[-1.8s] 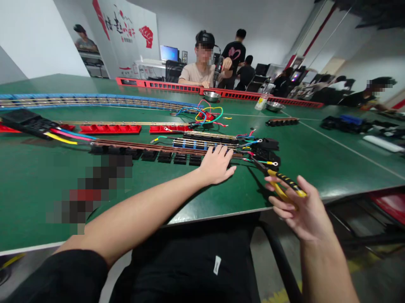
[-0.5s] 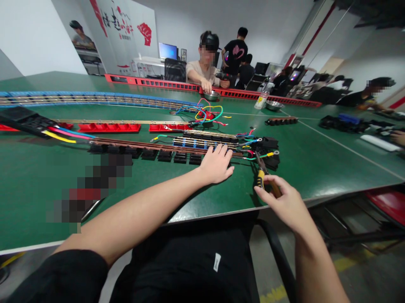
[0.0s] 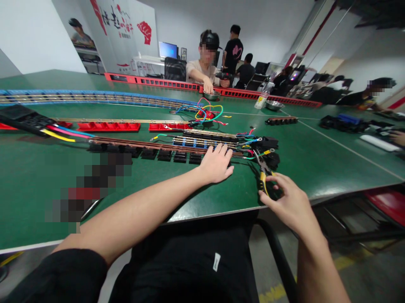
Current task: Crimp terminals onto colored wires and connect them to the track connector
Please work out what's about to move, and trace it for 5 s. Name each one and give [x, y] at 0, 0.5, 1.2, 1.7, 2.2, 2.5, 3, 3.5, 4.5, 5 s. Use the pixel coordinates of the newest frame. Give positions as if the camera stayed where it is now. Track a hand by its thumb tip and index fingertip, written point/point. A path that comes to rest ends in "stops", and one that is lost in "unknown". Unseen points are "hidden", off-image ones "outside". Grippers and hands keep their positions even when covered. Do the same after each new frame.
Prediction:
yellow-handled pliers: [265, 174] [266, 174] [267, 180] [266, 178] [270, 176] [267, 173] [266, 170] [268, 172] [259, 167] [251, 167]
black track connector with colored wires: [270, 158] [270, 158] [270, 158] [270, 158] [270, 158] [270, 158] [270, 158] [270, 158] [270, 158] [279, 144]
right hand: [262, 190]/[264, 182] [259, 184]/[262, 180] [272, 175]/[262, 179] [278, 174]/[269, 176] [280, 174]/[267, 175] [281, 167]/[264, 172] [280, 164]/[264, 171] [286, 166]/[270, 172] [263, 164]/[259, 167] [241, 176]/[252, 168]

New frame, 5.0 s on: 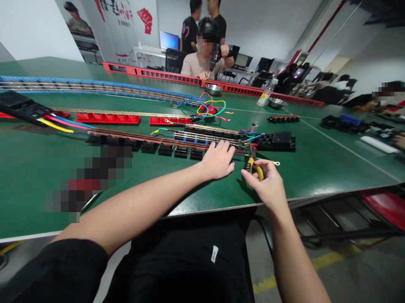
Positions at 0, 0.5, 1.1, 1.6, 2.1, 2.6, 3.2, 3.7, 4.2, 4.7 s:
yellow-handled pliers: [252, 164] [249, 166] [253, 168] [263, 162] [267, 164] [266, 162] [268, 162] [261, 159] [259, 158] [256, 160]
black track connector with colored wires: [283, 141] [281, 137] [278, 149] [270, 153] stops
right hand: [242, 173]/[254, 165] [237, 175]/[244, 159] [241, 176]/[246, 161] [277, 159]/[267, 157] [283, 161]/[269, 158] [274, 161]/[268, 153] [275, 163]/[271, 153] [268, 160]/[263, 151] [264, 164]/[268, 159] [255, 172]/[259, 166]

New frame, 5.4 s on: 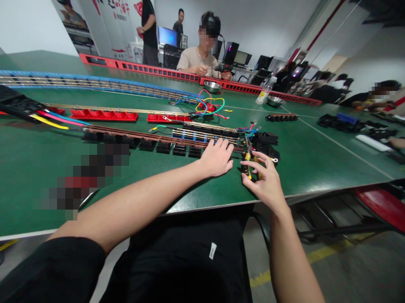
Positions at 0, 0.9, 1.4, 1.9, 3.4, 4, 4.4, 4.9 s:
yellow-handled pliers: [249, 158] [260, 157] [258, 157] [261, 157] [261, 145] [257, 141] stops
black track connector with colored wires: [268, 138] [268, 138] [268, 138] [268, 138] [268, 138] [268, 138] [268, 138] [272, 129]
left hand: [233, 161]/[232, 147] [233, 161]/[231, 147] [233, 161]/[231, 147] [233, 161]/[231, 147] [242, 143]/[231, 130] stops
right hand: [243, 174]/[241, 164] [293, 159]/[272, 152] [269, 160]/[270, 154] [280, 158]/[271, 153] [271, 140]/[266, 136] [269, 131]/[258, 132] [262, 134]/[257, 132] [254, 139]/[249, 134]

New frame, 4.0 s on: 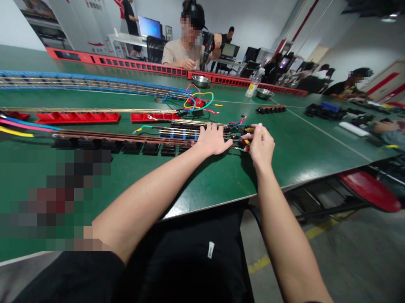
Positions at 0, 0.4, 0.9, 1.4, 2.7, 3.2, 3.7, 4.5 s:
yellow-handled pliers: [249, 136] [247, 139] [247, 137] [237, 142] [253, 136] [255, 136] [256, 135] [259, 131]
black track connector with colored wires: [251, 129] [251, 129] [266, 122] [264, 113] [265, 129] hidden hidden hidden
right hand: [259, 124]/[250, 126] [254, 128]/[248, 126] [245, 134]/[241, 129] [232, 145]/[229, 139] [260, 124]/[252, 128] [275, 127]/[260, 132] [267, 121]/[256, 127] [267, 119]/[257, 125]

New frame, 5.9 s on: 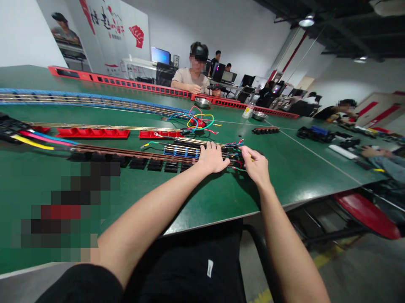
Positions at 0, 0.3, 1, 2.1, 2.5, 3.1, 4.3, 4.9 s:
yellow-handled pliers: [247, 155] [242, 157] [238, 157] [248, 153] [250, 154] [256, 158] [258, 182] [251, 180]
right hand: [244, 150]/[238, 148] [241, 156]/[236, 153] [236, 166]/[232, 163] [251, 143]/[246, 147] [262, 144]/[254, 147] [259, 145]/[255, 147] [277, 182]/[257, 177] [253, 192]/[246, 187]

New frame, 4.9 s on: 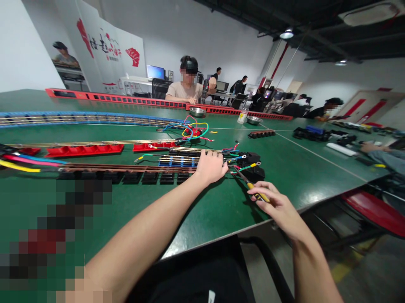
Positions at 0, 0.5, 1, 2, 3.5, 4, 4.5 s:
yellow-handled pliers: [252, 187] [247, 187] [247, 188] [252, 193] [239, 181] stops
black track connector with colored wires: [255, 173] [255, 173] [255, 173] [255, 173] [255, 173] [260, 162] [260, 158]
left hand: [227, 163]/[220, 158] [226, 155]/[220, 157] [231, 158]/[219, 160] [224, 162]/[220, 162] [203, 159]/[197, 161] [194, 164]/[197, 161] [194, 165]/[193, 158]
right hand: [255, 200]/[248, 194] [246, 201]/[239, 196] [244, 199]/[249, 198] [264, 188]/[252, 193] [237, 186]/[244, 179] [228, 192]/[236, 178] [229, 195]/[225, 184]

